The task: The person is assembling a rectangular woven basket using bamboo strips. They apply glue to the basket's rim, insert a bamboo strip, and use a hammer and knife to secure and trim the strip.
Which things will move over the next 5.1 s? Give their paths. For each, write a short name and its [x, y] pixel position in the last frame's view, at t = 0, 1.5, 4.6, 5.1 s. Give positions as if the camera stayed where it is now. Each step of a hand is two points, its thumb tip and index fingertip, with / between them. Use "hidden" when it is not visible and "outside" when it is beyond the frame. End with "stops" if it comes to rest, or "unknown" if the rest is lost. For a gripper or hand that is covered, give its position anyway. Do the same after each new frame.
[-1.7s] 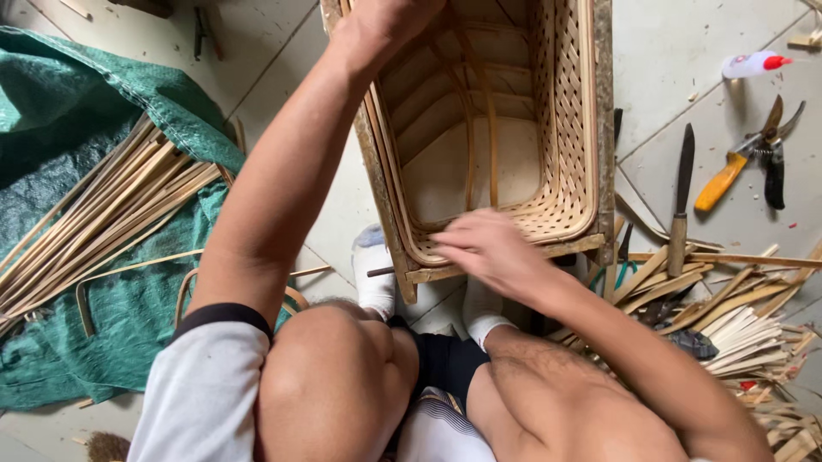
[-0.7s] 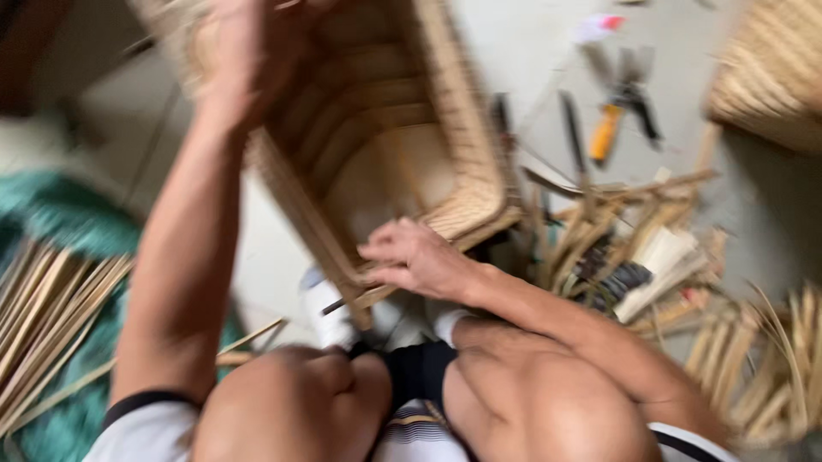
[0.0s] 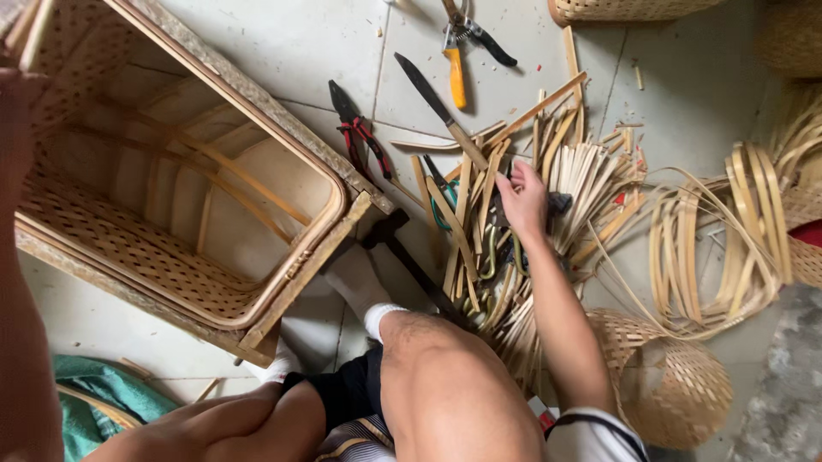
rectangular woven basket in wooden frame: [180, 180] [209, 172] [180, 184] [188, 180]
left hand: [43, 76]/[31, 54] [54, 82]/[40, 82] outside [1, 66]/[2, 64]
right hand: [498, 179]/[509, 167] [114, 241]/[102, 233] [506, 32]/[514, 3] unknown

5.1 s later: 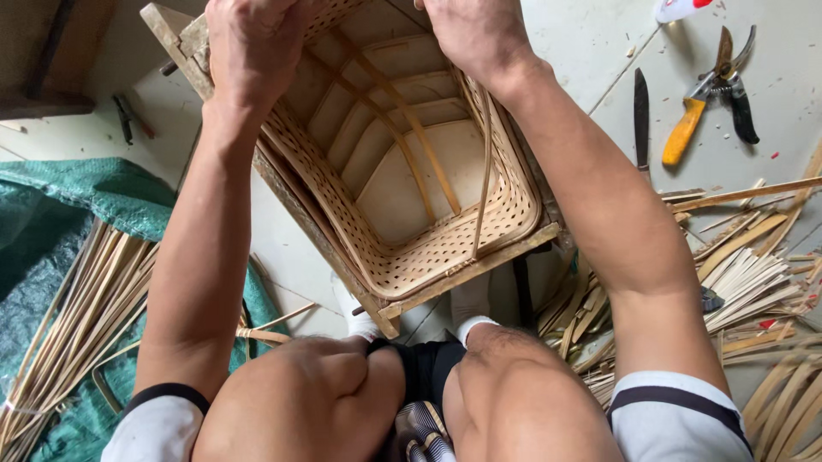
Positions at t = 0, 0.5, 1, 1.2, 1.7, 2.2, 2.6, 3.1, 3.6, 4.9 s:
rectangular woven basket in wooden frame: [392, 154] [391, 146] [393, 143] [407, 149] [402, 151] [373, 137] [392, 160] [384, 156] [364, 151] [426, 164]
arched bamboo strip: hidden hidden [487, 118] [493, 118] [470, 84] [406, 61] [410, 79] [428, 70] [414, 60] [412, 64]
hammer with dark handle: [523, 285] [523, 285] [523, 285] [523, 285] [523, 285] [523, 285] [563, 273] [385, 22] outside [453, 191]
left hand: outside [318, 4]/outside [315, 14]/outside [313, 17]/outside [316, 36]/outside [230, 74]/[223, 84] [272, 95]/[244, 78] [248, 85]/[228, 74] [242, 90]/[213, 73] [283, 160]/[259, 161]

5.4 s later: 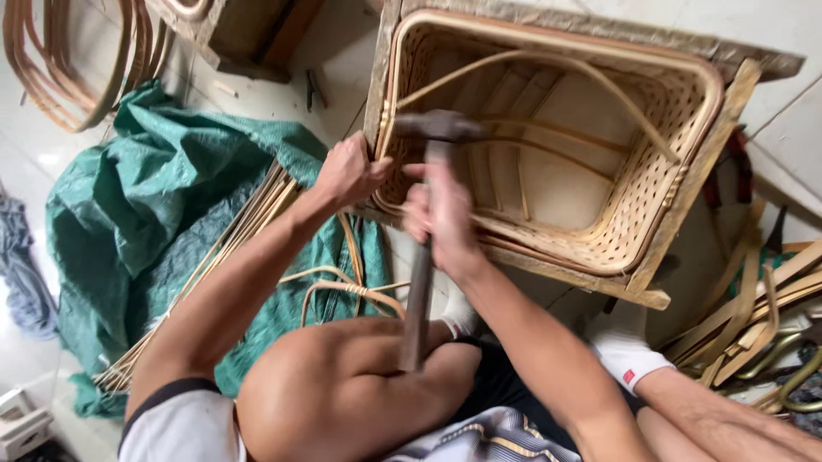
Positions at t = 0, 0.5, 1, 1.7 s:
hammer with dark handle: [428, 212] [440, 215] [452, 210] [399, 244]
left hand: [387, 159]/[363, 157] [390, 159]/[367, 155] [389, 159]/[365, 151] [399, 115]/[378, 115]
right hand: [444, 164]/[414, 174] [450, 159]/[420, 174] [451, 159]/[425, 178] [390, 243]/[404, 230]

